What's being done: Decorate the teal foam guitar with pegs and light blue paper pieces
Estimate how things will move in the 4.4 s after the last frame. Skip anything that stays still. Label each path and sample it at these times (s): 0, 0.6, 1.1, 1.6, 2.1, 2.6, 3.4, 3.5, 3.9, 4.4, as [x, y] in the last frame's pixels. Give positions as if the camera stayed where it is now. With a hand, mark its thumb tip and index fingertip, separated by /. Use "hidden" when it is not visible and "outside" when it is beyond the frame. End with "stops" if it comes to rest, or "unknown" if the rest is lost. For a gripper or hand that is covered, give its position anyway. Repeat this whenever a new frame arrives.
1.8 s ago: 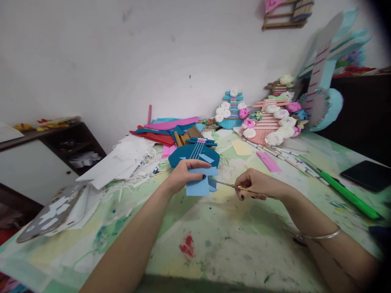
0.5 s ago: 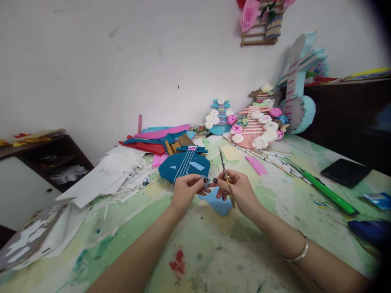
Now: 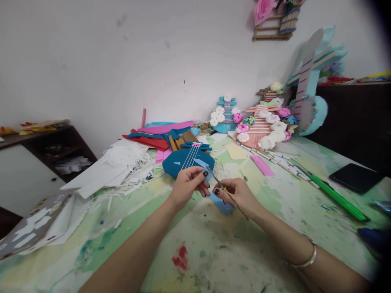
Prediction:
gold-handled scissors: [225, 190] [223, 191] [223, 190] [229, 182] [229, 181] [223, 189] [223, 190] [223, 190] [225, 185] [225, 187]
small light blue paper piece: [208, 176] [209, 177] [209, 178] [212, 177] [214, 184] [208, 174] stops
left hand: [211, 173]/[209, 176] [213, 175]/[210, 179] [212, 176]/[210, 180] [213, 176]/[211, 177] [221, 188]/[220, 193] [213, 175]/[211, 182] [214, 176]/[211, 185] [214, 176]/[211, 184] [213, 178]/[212, 182] [209, 179]/[209, 185]
right hand: [211, 193]/[216, 198] [210, 193]/[218, 200] [211, 194]/[221, 202] [215, 182]/[218, 186] [216, 182]/[220, 186] [209, 191]/[220, 197] [208, 191]/[227, 200] [209, 190]/[227, 200] [216, 183]/[220, 194] [214, 191]/[222, 197]

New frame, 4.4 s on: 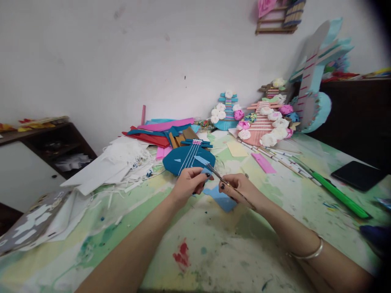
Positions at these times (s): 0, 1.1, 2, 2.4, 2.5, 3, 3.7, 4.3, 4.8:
gold-handled scissors: [227, 184] [226, 187] [245, 169] [261, 171] stops
small light blue paper piece: [207, 173] [207, 175] [207, 173] [212, 175] [212, 176] [215, 177] [217, 176] [218, 178] [219, 179]
left hand: [211, 176]/[210, 182] [211, 176]/[213, 182] [211, 174]/[214, 178] [212, 171]/[216, 176] [214, 173]/[216, 177] [216, 179]/[216, 165] [216, 180]/[215, 179] [219, 183]/[215, 184] [221, 181]/[213, 179]
right hand: [216, 188]/[224, 195] [214, 192]/[226, 197] [240, 174]/[247, 176] [227, 175]/[224, 168] [219, 181]/[215, 178] [221, 182]/[220, 181] [222, 178]/[222, 179] [220, 177]/[223, 180] [220, 178]/[227, 181]

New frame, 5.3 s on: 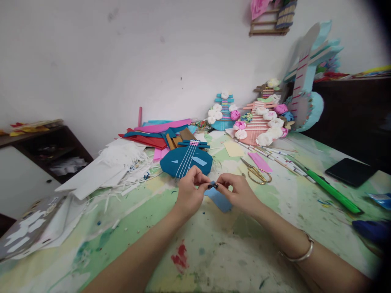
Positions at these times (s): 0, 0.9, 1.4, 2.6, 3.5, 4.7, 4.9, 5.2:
gold-handled scissors: [256, 171] [256, 171] [256, 171] hidden [222, 176] [221, 193] stops
small light blue paper piece: [212, 184] [210, 186] [213, 179] [207, 179] [210, 183] [208, 173] stops
left hand: [213, 183]/[200, 182] [209, 184]/[202, 184] [209, 176]/[196, 175] [210, 179]/[206, 175] [215, 187]/[208, 182] [210, 174]/[210, 178] stops

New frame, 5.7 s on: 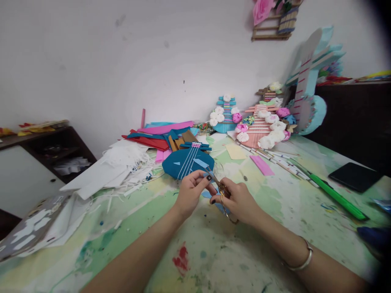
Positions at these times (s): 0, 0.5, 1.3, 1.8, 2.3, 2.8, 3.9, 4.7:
gold-handled scissors: [222, 192] [222, 191] [222, 190] [223, 189] [223, 190] [224, 190] [224, 192] [229, 181]
small light blue paper piece: [209, 176] [208, 175] [206, 178] [204, 179] [204, 180] [203, 181] stops
left hand: [213, 177]/[212, 181] [212, 176]/[211, 180] [209, 179]/[209, 184] [208, 180]/[208, 186] [206, 182]/[206, 188] [205, 184]/[206, 187] [204, 186]/[204, 192] [208, 185]/[206, 187]
right hand: [210, 196]/[224, 195] [210, 195]/[223, 196] [209, 198]/[223, 197] [210, 199]/[223, 197] [211, 199]/[224, 197] [211, 201]/[226, 197] [215, 206]/[225, 198] [217, 185]/[229, 189]

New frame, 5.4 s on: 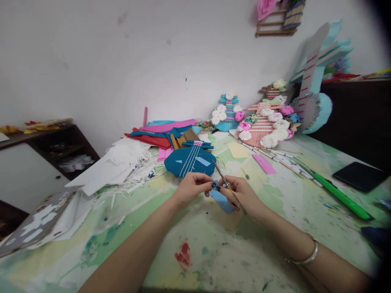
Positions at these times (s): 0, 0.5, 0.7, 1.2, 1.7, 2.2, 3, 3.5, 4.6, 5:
gold-handled scissors: [227, 186] [230, 184] [226, 188] [225, 188] [225, 188] [225, 188] [225, 190] [225, 190] [224, 193] [224, 193]
small light blue paper piece: [215, 185] [211, 176] [210, 175] [209, 174] [210, 175] [210, 175] [207, 177] [205, 179] [204, 185] [204, 185]
left hand: [218, 185]/[216, 187] [216, 178]/[214, 180] [214, 176]/[213, 178] [216, 178]/[214, 178] [216, 177]/[214, 178] [214, 177]/[213, 180] [210, 180]/[209, 182] [208, 183]/[207, 184] [207, 188]/[207, 190] [207, 189]/[207, 191]
right hand: [216, 189]/[218, 190] [220, 185]/[227, 191] [217, 189]/[230, 195] [218, 191]/[228, 196] [220, 190]/[229, 196] [221, 190]/[229, 197] [224, 191]/[230, 199] stops

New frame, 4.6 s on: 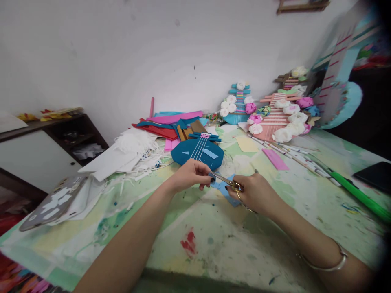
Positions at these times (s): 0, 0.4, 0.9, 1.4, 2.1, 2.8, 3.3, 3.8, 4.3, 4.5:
gold-handled scissors: [235, 186] [235, 186] [235, 186] [257, 167] [277, 179] stops
light blue paper sheet: [230, 193] [230, 193] [230, 193] [230, 193] [220, 185] [239, 198] stops
small light blue paper piece: [212, 177] [212, 177] [211, 178] [210, 174] [208, 181] [220, 176] [224, 180] [223, 170] stops
light blue paper scrap: hidden hidden hidden [215, 185] [220, 179] [227, 172] [227, 175] [228, 170] [230, 174] [231, 174]
left hand: [215, 180]/[215, 182] [215, 182]/[214, 183] [212, 183]/[213, 184] [211, 171]/[212, 175] [207, 181]/[208, 185] [224, 175]/[223, 179] [229, 183]/[230, 185] [227, 172]/[231, 174] [229, 175]/[229, 178] [226, 173]/[226, 176]
right hand: [230, 187]/[236, 193] [231, 187]/[237, 193] [230, 187]/[237, 192] [257, 174]/[256, 168] [216, 186]/[214, 183] [229, 171]/[231, 171] [227, 174]/[229, 175] [227, 174]/[226, 172] [230, 175]/[231, 175] [232, 175]/[231, 174]

